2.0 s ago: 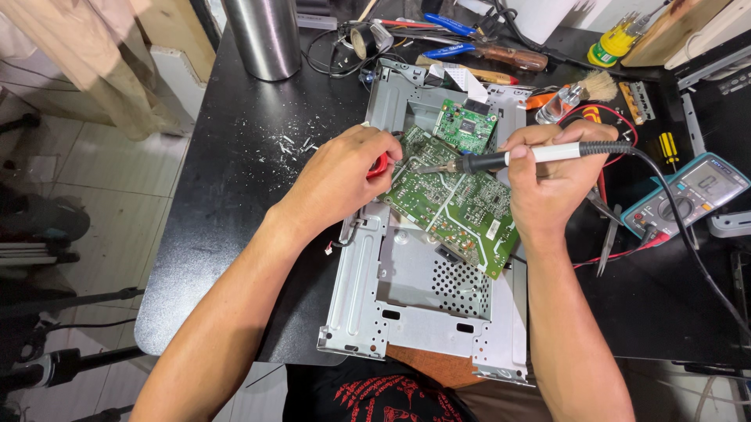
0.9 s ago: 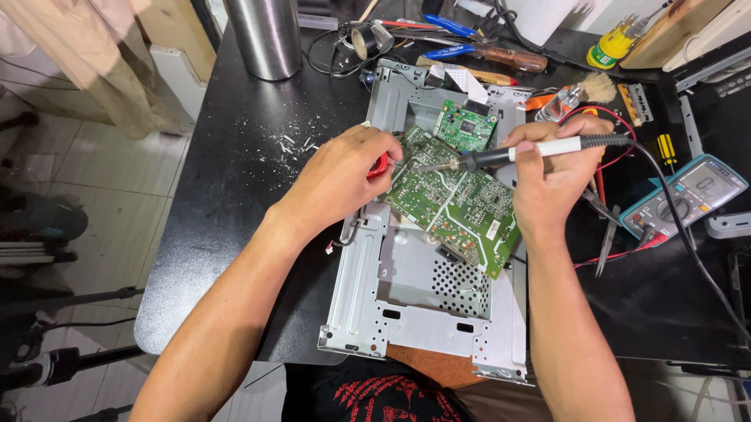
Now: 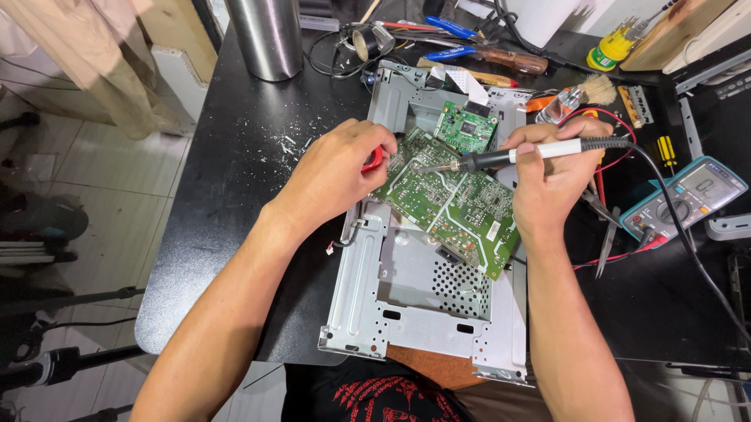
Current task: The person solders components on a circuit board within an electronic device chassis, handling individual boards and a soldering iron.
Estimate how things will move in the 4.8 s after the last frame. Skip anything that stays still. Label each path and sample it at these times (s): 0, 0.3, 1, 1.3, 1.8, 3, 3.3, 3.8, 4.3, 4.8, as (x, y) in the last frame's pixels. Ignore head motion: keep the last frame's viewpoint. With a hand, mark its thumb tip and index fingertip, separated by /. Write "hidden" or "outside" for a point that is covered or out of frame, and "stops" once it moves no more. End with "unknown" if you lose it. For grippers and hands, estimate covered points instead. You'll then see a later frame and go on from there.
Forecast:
red solder wire spool: (373, 159) (369, 149) (376, 149) (378, 149) (379, 173) (383, 174) (384, 174) (380, 169) (385, 174) (389, 175)
left hand: (382, 165)/(385, 150) (384, 153)/(384, 134) (393, 156)/(399, 145) (399, 163)/(400, 144) (393, 183)/(399, 163) (396, 182)/(397, 164) (396, 182)/(398, 166) (391, 178)/(394, 161) (397, 183)/(398, 165) (398, 184)/(400, 168)

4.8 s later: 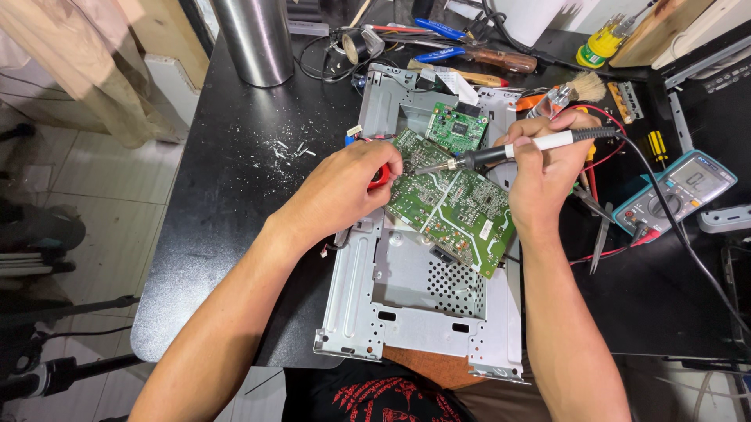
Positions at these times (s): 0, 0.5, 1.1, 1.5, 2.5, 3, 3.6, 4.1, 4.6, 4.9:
soldering iron with white and black handle: (523, 147) (523, 147) (531, 145) (524, 146) (538, 108) (540, 86) (487, 121) (515, 111) (558, 106) (562, 106)
large green and brown circuit board: (444, 203) (444, 203) (444, 203) (444, 203) (444, 203) (444, 203) (442, 200) (440, 192) (454, 183) (456, 185)
red solder wire spool: (380, 177) (353, 152) (334, 133) (336, 134) (339, 143) (334, 157) (349, 173) (345, 167) (344, 159) (348, 160)
left hand: (390, 185)/(391, 170) (367, 166)/(368, 146) (354, 143)/(350, 126) (355, 142)/(351, 125) (358, 144)/(360, 138) (370, 173)/(351, 169) (368, 203)/(365, 161) (369, 199)/(368, 161) (380, 198)/(384, 163) (384, 203)/(398, 155)
right hand: (522, 141)/(553, 131) (521, 141)/(553, 132) (530, 139)/(560, 130) (521, 140)/(552, 131) (569, 112)/(557, 102) (558, 112)/(559, 89) (474, 136)/(469, 126) (506, 138)/(508, 121) (552, 132)/(560, 117) (555, 133)/(563, 118)

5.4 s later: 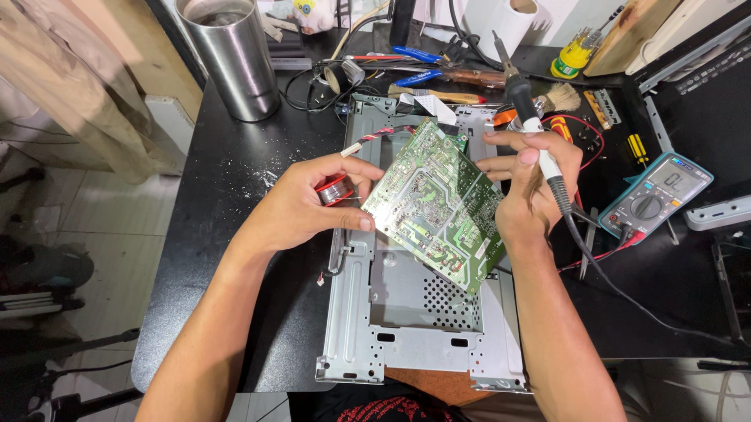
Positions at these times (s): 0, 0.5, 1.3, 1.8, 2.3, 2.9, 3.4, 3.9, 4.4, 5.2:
soldering iron with white and black handle: (532, 127) (529, 127) (535, 129) (536, 125) (529, 125) (523, 124) (508, 126) (513, 126) (522, 127) (502, 126)
left hand: (372, 229)/(382, 180) (373, 227)/(384, 180) (370, 213)/(382, 175) (367, 205)/(375, 170) (367, 208)/(373, 175) (370, 216)/(380, 177) (368, 213)/(376, 180) (368, 214)/(376, 181) (368, 213)/(375, 180) (373, 207)/(382, 175)
right hand: (528, 152)/(535, 138) (523, 151)/(531, 137) (526, 156)/(534, 144) (525, 157)/(535, 140) (518, 156)/(524, 138) (511, 155)/(518, 137) (498, 153)/(501, 135) (506, 159)/(507, 136) (513, 164)/(517, 140) (453, 188)/(494, 137)

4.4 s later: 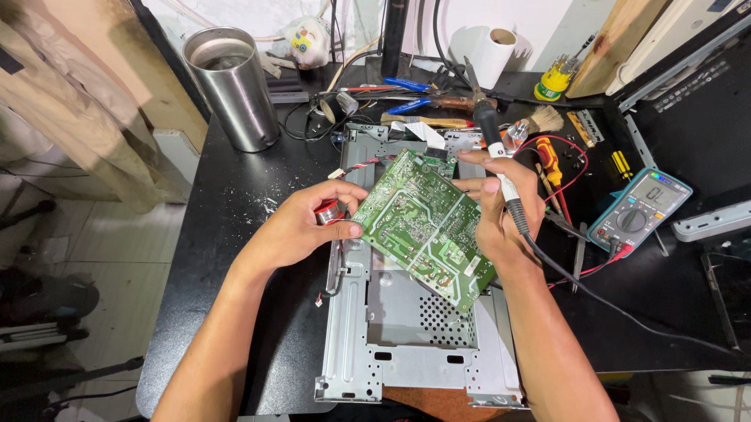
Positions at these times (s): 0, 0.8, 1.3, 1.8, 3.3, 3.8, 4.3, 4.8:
soldering iron with white and black handle: (496, 150) (478, 149) (440, 169) hidden hidden hidden hidden hidden
large green and brown circuit board: (426, 229) (427, 232) (417, 219) (540, 182) (572, 176) (575, 171) (578, 174) (524, 192)
red solder wire spool: (329, 212) (332, 211) (332, 198) (312, 185) (309, 182) (315, 186) (316, 187) (357, 201)
left hand: (361, 232)/(367, 201) (365, 227)/(373, 197) (361, 199)/(361, 168) (336, 172)/(339, 165) (333, 166)/(335, 173) (340, 171)/(342, 182) (340, 172)/(343, 184) (385, 196)/(397, 185)
right hand: (489, 183)/(494, 161) (436, 207)/(473, 159) (401, 271)/(431, 181) (606, 206)/(577, 118) (708, 203)/(593, 103) (694, 178)/(574, 89) (696, 177)/(575, 91) (604, 209)/(556, 123)

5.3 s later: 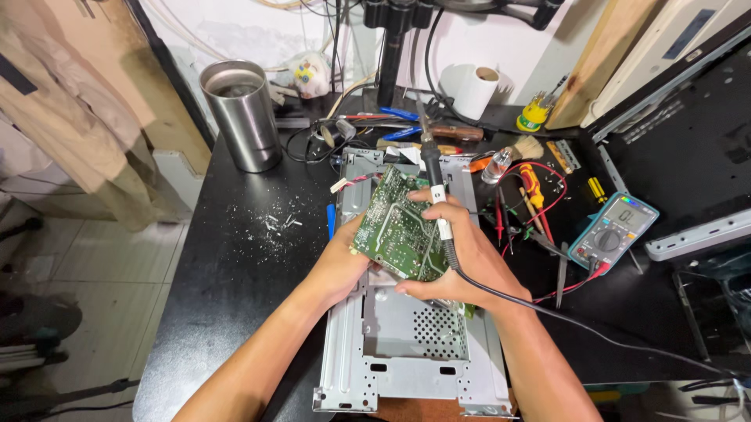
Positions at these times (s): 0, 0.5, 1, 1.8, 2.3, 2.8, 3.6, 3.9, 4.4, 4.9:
soldering iron with white and black handle: (438, 190) (430, 196) (408, 207) (499, 146) (447, 179) (441, 196) (495, 177) (490, 177) (492, 170) (489, 181)
large green and brown circuit board: (411, 237) (407, 240) (406, 255) (417, 265) stops
red solder wire spool: hidden hidden hidden (345, 230) (367, 222) (366, 228) (323, 214) (330, 220) (341, 229) (334, 218)
left hand: (386, 239)/(394, 209) (358, 240)/(369, 236) (286, 172)/(288, 171) (374, 221)/(372, 219) (382, 234)/(381, 209) (384, 237)/(373, 223) (341, 215)/(349, 209) (339, 223)/(349, 212) (359, 226)/(369, 220) (352, 224)/(356, 205)
right hand: (402, 291)/(428, 213) (399, 294)/(418, 218) (394, 303)/(399, 228) (528, 155)/(511, 135) (411, 220)/(444, 199) (410, 224)/(431, 219) (479, 189)/(485, 170) (528, 182)/(505, 166) (495, 172)/(504, 159) (495, 178)/(499, 167)

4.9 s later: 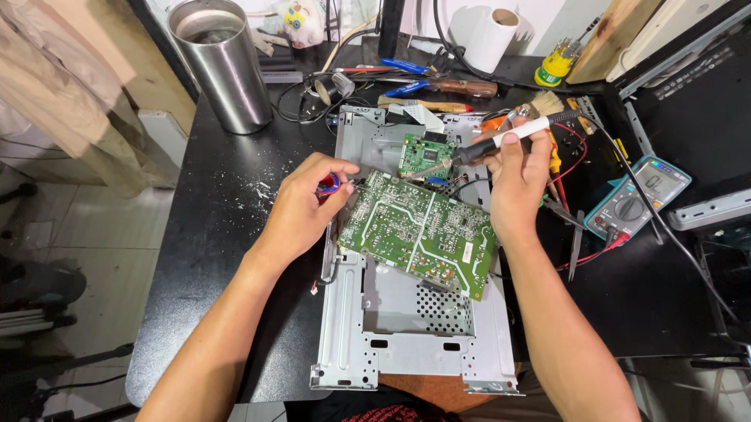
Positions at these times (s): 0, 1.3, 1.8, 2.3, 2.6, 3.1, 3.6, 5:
soldering iron with white and black handle: (505, 138) (484, 146) stops
right hand: (512, 135)/(517, 121) (492, 136)/(501, 119) (491, 138)/(500, 118) (491, 139)/(501, 118) (491, 140)/(501, 119) (490, 140)/(501, 119) (488, 142)/(503, 119) (478, 147)/(504, 117)

